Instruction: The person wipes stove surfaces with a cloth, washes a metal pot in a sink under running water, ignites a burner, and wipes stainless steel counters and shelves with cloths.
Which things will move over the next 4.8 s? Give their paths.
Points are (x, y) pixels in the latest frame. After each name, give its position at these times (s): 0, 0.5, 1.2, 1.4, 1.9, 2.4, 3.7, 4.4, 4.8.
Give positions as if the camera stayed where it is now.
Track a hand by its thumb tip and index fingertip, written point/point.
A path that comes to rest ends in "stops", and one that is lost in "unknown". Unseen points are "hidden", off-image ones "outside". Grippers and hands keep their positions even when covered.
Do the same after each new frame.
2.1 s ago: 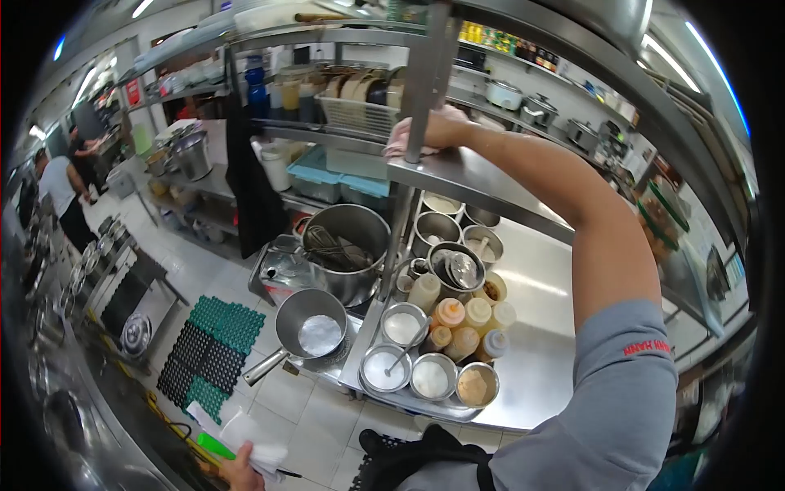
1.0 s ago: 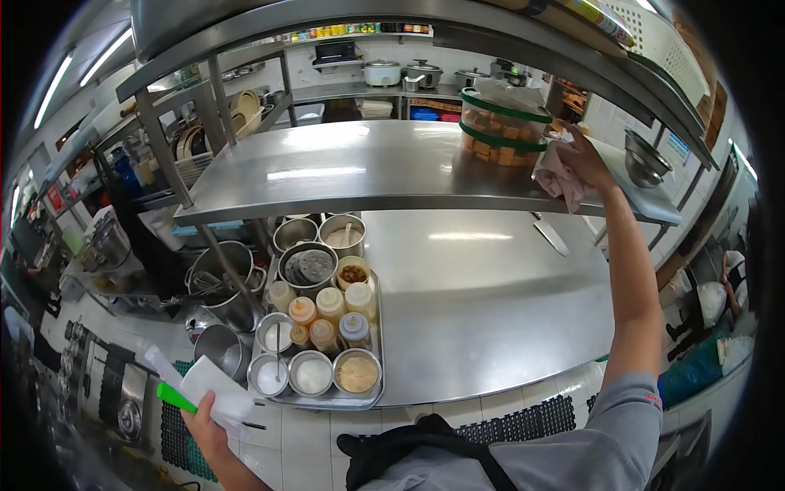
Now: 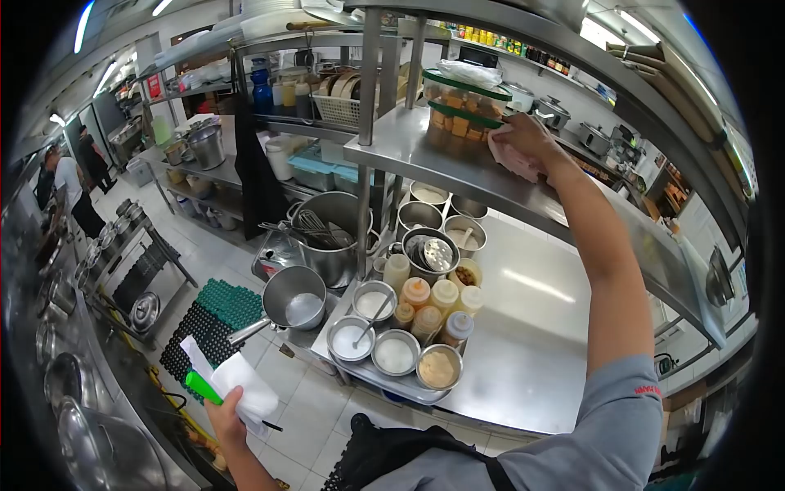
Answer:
pink cloth: (514, 155) (503, 152) (529, 159) (518, 156) (520, 170) (556, 170) (645, 246) stops
stacked green-lidded food containers: (465, 103) (448, 108) (439, 122) (437, 122) (443, 124) (432, 112) stops
green-handled utility lighter: (204, 388) (213, 370) (226, 367) (225, 364) (219, 366) (247, 318) (561, 125) (511, 106) (500, 109)
bunch of white papers: (247, 387) (257, 372) (270, 370) (271, 367) (266, 368) (309, 325) (559, 122) (549, 166) (549, 166)
left hand: (241, 390)/(227, 372) (248, 373)/(236, 355) (264, 370)/(253, 352) (262, 367)/(251, 349) (258, 368)/(245, 350) (303, 326)/(280, 296) (557, 134)/(551, 122) (518, 130)/(496, 103) (501, 129)/(487, 120)
right hand: (495, 136)/(507, 126) (490, 138)/(484, 118) (510, 130)/(503, 105) (502, 123)/(492, 100) (499, 158)/(490, 125) (577, 157)/(576, 132) (654, 255)/(651, 239) stops

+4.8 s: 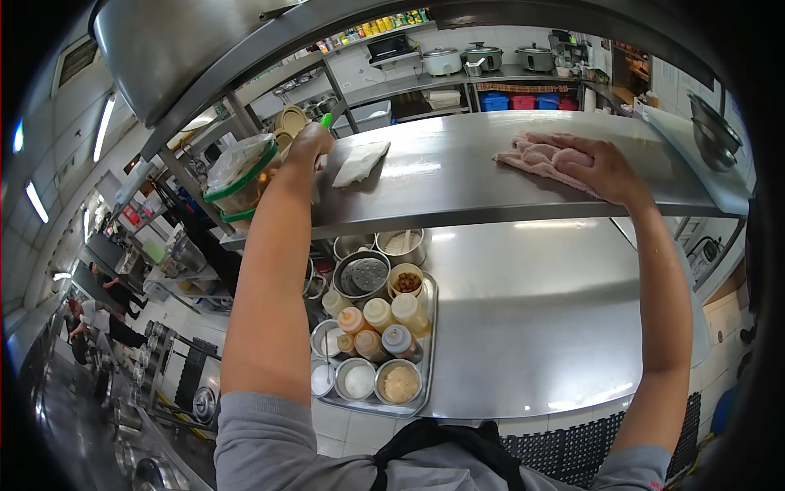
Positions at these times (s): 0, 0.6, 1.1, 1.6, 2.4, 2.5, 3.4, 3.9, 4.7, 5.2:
pink cloth: (549, 161) (550, 161) (549, 161) (547, 159) (665, 164) (671, 159) (600, 125) (660, 301) (624, 354) (624, 354)
green-handled utility lighter: (326, 122) (334, 145) (330, 134) (460, 122) (467, 178) stops
left hand: (327, 144)/(318, 142) (346, 150)/(323, 144) (331, 149)/(319, 145) (461, 143)/(444, 118) (456, 172)/(446, 140) (453, 171)/(442, 139) (435, 150)/(416, 137) (424, 153)/(409, 137) (642, 424)/(645, 414) (680, 380)/(677, 377)
right hand: (565, 166)/(560, 141) (564, 166)/(560, 142) (565, 164)/(561, 141) (567, 165)/(564, 155) (670, 177)/(654, 158) (677, 178)/(672, 167) (604, 133)/(586, 120) (687, 298)/(680, 285) (655, 408)/(658, 394) (669, 424)/(667, 421)

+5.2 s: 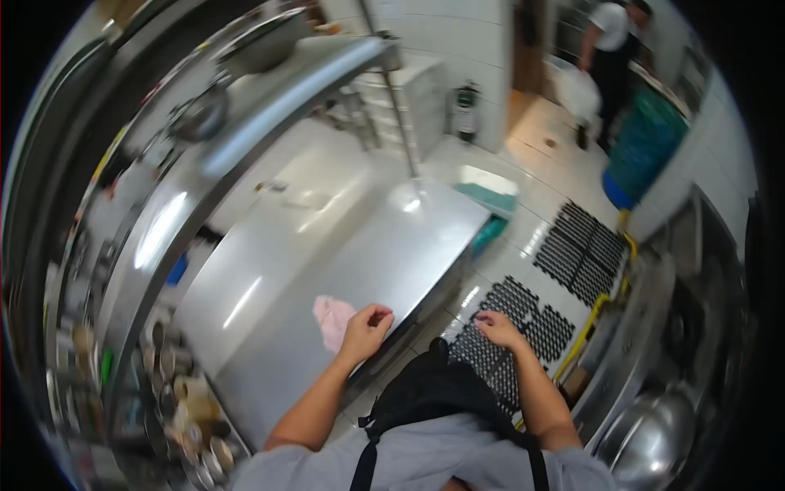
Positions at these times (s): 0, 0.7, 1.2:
left hand: (390, 317)/(389, 314) (553, 244)/(553, 243) (506, 233)/(500, 230)
right hand: (476, 324)/(477, 317) (571, 310)/(570, 314) (637, 264)/(635, 268)

